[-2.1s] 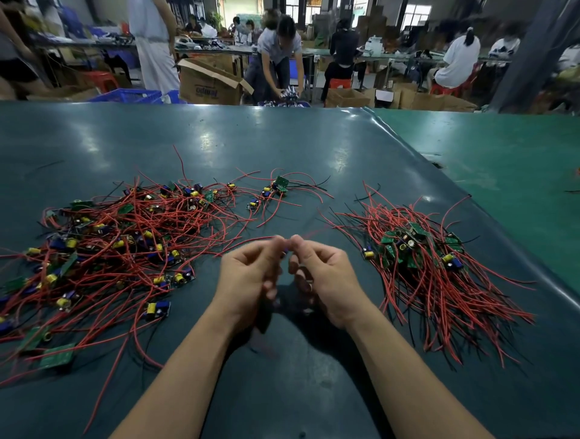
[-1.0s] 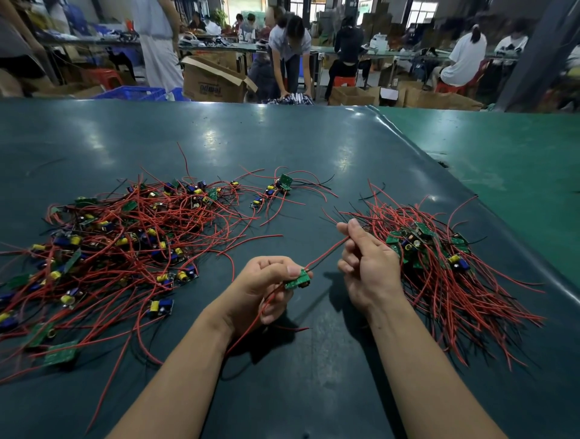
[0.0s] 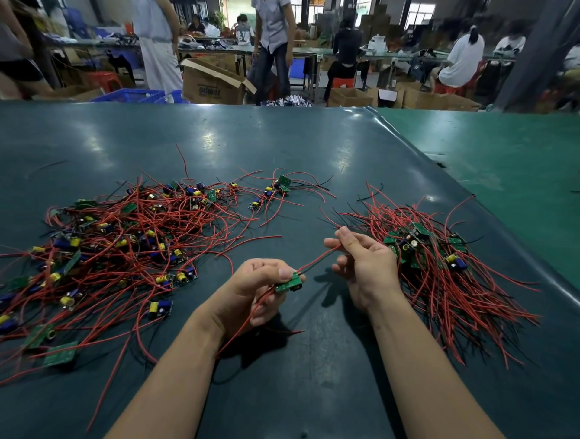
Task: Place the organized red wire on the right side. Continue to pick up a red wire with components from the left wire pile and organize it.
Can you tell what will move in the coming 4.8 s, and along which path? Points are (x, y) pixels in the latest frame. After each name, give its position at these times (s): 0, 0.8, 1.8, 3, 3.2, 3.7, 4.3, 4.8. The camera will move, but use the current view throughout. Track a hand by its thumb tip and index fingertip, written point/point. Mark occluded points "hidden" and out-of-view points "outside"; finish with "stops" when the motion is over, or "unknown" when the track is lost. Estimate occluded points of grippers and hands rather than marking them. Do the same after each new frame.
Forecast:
red wire with small circuit board: (289, 284) (295, 253) hidden hidden hidden hidden hidden hidden
red wire with small circuit board: hidden hidden hidden (317, 253) (311, 232) (286, 249) (286, 242) (289, 244)
left hand: (293, 276)/(300, 286) (283, 254)/(295, 242) (208, 220)/(209, 222) (323, 250)/(313, 254) (309, 252)/(301, 285) (282, 239)/(281, 237) (289, 251)/(285, 240) (286, 252)/(292, 243)
right hand: (339, 229)/(335, 234) (300, 243)/(301, 257) (338, 227)/(324, 241) (298, 253)/(288, 255) (320, 231)/(316, 231) (282, 261)/(282, 235) (301, 239)/(304, 238) (296, 242)/(293, 246)

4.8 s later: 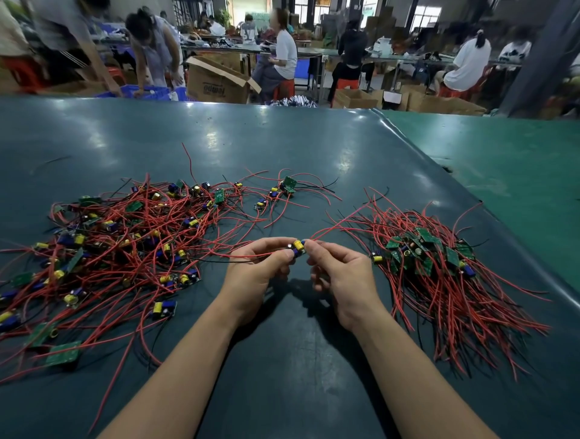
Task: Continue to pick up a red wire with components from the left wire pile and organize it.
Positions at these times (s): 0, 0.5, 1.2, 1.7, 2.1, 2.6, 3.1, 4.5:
red wire with small circuit board: (296, 247) (302, 252) (305, 256) (291, 246) (301, 256) (297, 253) (277, 235) (289, 226)
left hand: (293, 255)/(300, 245) (304, 258)/(303, 253) (308, 267)/(308, 256) (298, 255)/(297, 248) (308, 267)/(306, 258) (303, 267)/(300, 258) (282, 240)/(282, 235) (282, 226)/(283, 208)
right hand: (303, 245)/(301, 249) (309, 241)/(308, 247) (311, 245)/(307, 253) (313, 243)/(306, 256) (335, 234)/(325, 240) (369, 228)/(357, 234) (385, 229)/(316, 235) (291, 243)/(290, 231)

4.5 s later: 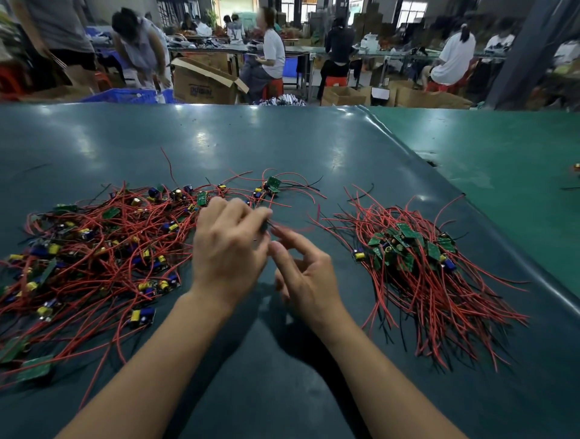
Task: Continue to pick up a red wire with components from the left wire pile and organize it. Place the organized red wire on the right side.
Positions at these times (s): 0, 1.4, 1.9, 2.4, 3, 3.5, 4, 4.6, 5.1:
red wire with small circuit board: (267, 226) (270, 256) (270, 251) (290, 241) (393, 231) stops
red wire with small circuit board: hidden hidden hidden hidden hidden hidden (301, 258) (318, 242) (280, 242)
left hand: (261, 227)/(261, 208) (277, 263)/(274, 244) (269, 254)/(271, 234) (252, 244)/(255, 235) (179, 237)/(171, 225) (154, 227)/(150, 220) (277, 243)/(282, 227) (249, 230)/(239, 236) (273, 240)/(270, 237)
right hand: (270, 244)/(269, 232) (343, 227)/(337, 231) (274, 241)/(277, 253) (285, 243)/(288, 253) (377, 229)/(370, 229) (322, 234)/(311, 239) (304, 238)/(296, 235) (323, 233)/(332, 237) (283, 246)/(286, 243)

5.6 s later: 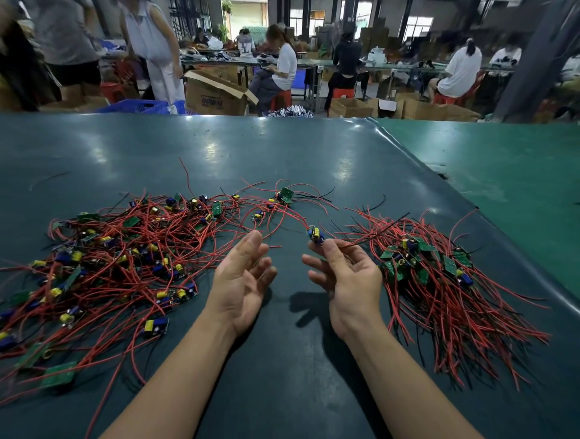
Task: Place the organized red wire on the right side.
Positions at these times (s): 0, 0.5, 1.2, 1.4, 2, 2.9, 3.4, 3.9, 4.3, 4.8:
red wire with small circuit board: (315, 234) (291, 253) (263, 237) (293, 254) (235, 228) (301, 256) (308, 266) (306, 268) (305, 269) (295, 264)
left hand: (262, 237)/(265, 232) (289, 256)/(289, 252) (267, 244)/(268, 240) (295, 261)/(293, 253) (239, 230)/(229, 221) (294, 262)/(294, 244) (301, 271)/(302, 259) (301, 274)/(300, 261) (300, 274)/(300, 265) (290, 266)/(289, 249)
right hand: (323, 243)/(325, 245) (318, 243)/(311, 251) (362, 232)/(343, 239) (303, 252)/(300, 260) (382, 233)/(370, 239) (308, 251)/(305, 250) (315, 247)/(310, 253) (363, 233)/(350, 243) (391, 235)/(373, 246) (299, 254)/(295, 279)

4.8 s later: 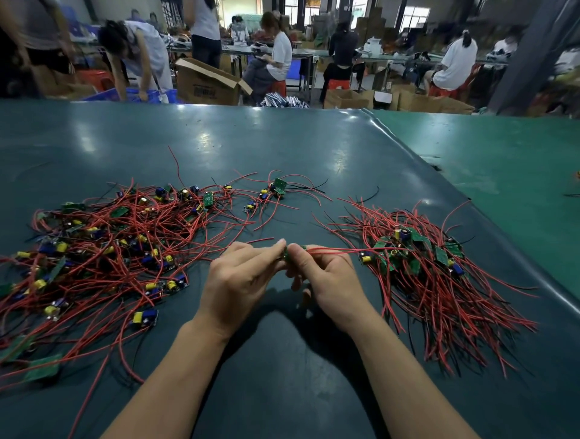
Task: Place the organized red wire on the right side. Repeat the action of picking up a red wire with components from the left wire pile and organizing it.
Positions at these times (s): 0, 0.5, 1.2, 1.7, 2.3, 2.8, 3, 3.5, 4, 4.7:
red wire with small circuit board: (286, 254) (341, 248) (422, 238) stops
red wire with small circuit board: hidden hidden hidden (259, 248) (287, 259) (292, 248) (293, 259) (291, 266) (266, 241) (237, 223)
left hand: (281, 257)/(280, 239) (213, 225)/(210, 221) (177, 248)/(174, 250) (247, 233)/(247, 229) (300, 253)/(294, 251) (287, 261)/(284, 252) (297, 270)/(293, 246) (301, 277)/(290, 265) (273, 244)/(265, 237) (240, 226)/(227, 223)
right hand: (290, 244)/(286, 270) (372, 214)/(359, 237) (325, 236)/(312, 251) (280, 265)/(285, 230) (294, 246)/(297, 248) (299, 242)/(291, 254) (296, 247)/(290, 251) (357, 228)/(345, 232) (334, 230)/(322, 242) (348, 231)/(334, 237)

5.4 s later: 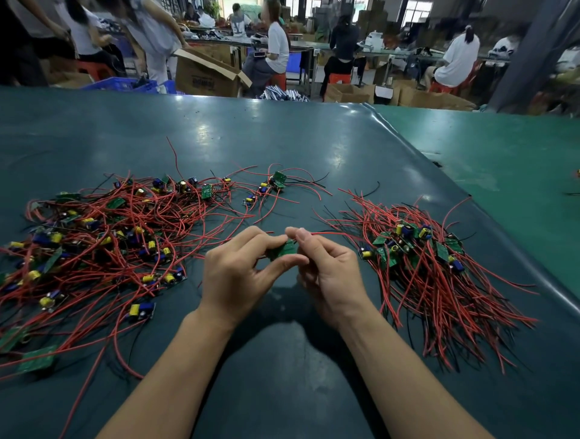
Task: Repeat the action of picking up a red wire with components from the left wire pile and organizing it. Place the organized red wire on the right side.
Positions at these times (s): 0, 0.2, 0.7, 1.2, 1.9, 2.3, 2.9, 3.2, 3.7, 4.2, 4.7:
red wire with small circuit board: (284, 249) (281, 257) (260, 255) (274, 247) hidden hidden hidden hidden hidden hidden hidden
red wire with small circuit board: hidden hidden hidden hidden hidden hidden hidden (290, 237) (325, 224) (289, 239) (290, 239)
left hand: (302, 254)/(284, 240) (304, 261)/(283, 247) (280, 252)/(258, 248) (281, 252)/(276, 225) (189, 233)/(176, 221) (196, 243)/(185, 235) (194, 212)/(191, 199) (302, 262)/(318, 248) (323, 292)/(298, 291) (299, 255)/(295, 239) (293, 250)/(291, 237)
right hand: (295, 232)/(283, 234) (327, 223)/(316, 228) (386, 216)/(372, 216) (286, 244)/(279, 263) (365, 220)/(344, 230) (334, 228)/(319, 243) (313, 236)/(303, 252) (283, 262)/(280, 229) (324, 226)/(324, 217) (295, 237)/(286, 229) (320, 224)/(304, 228)

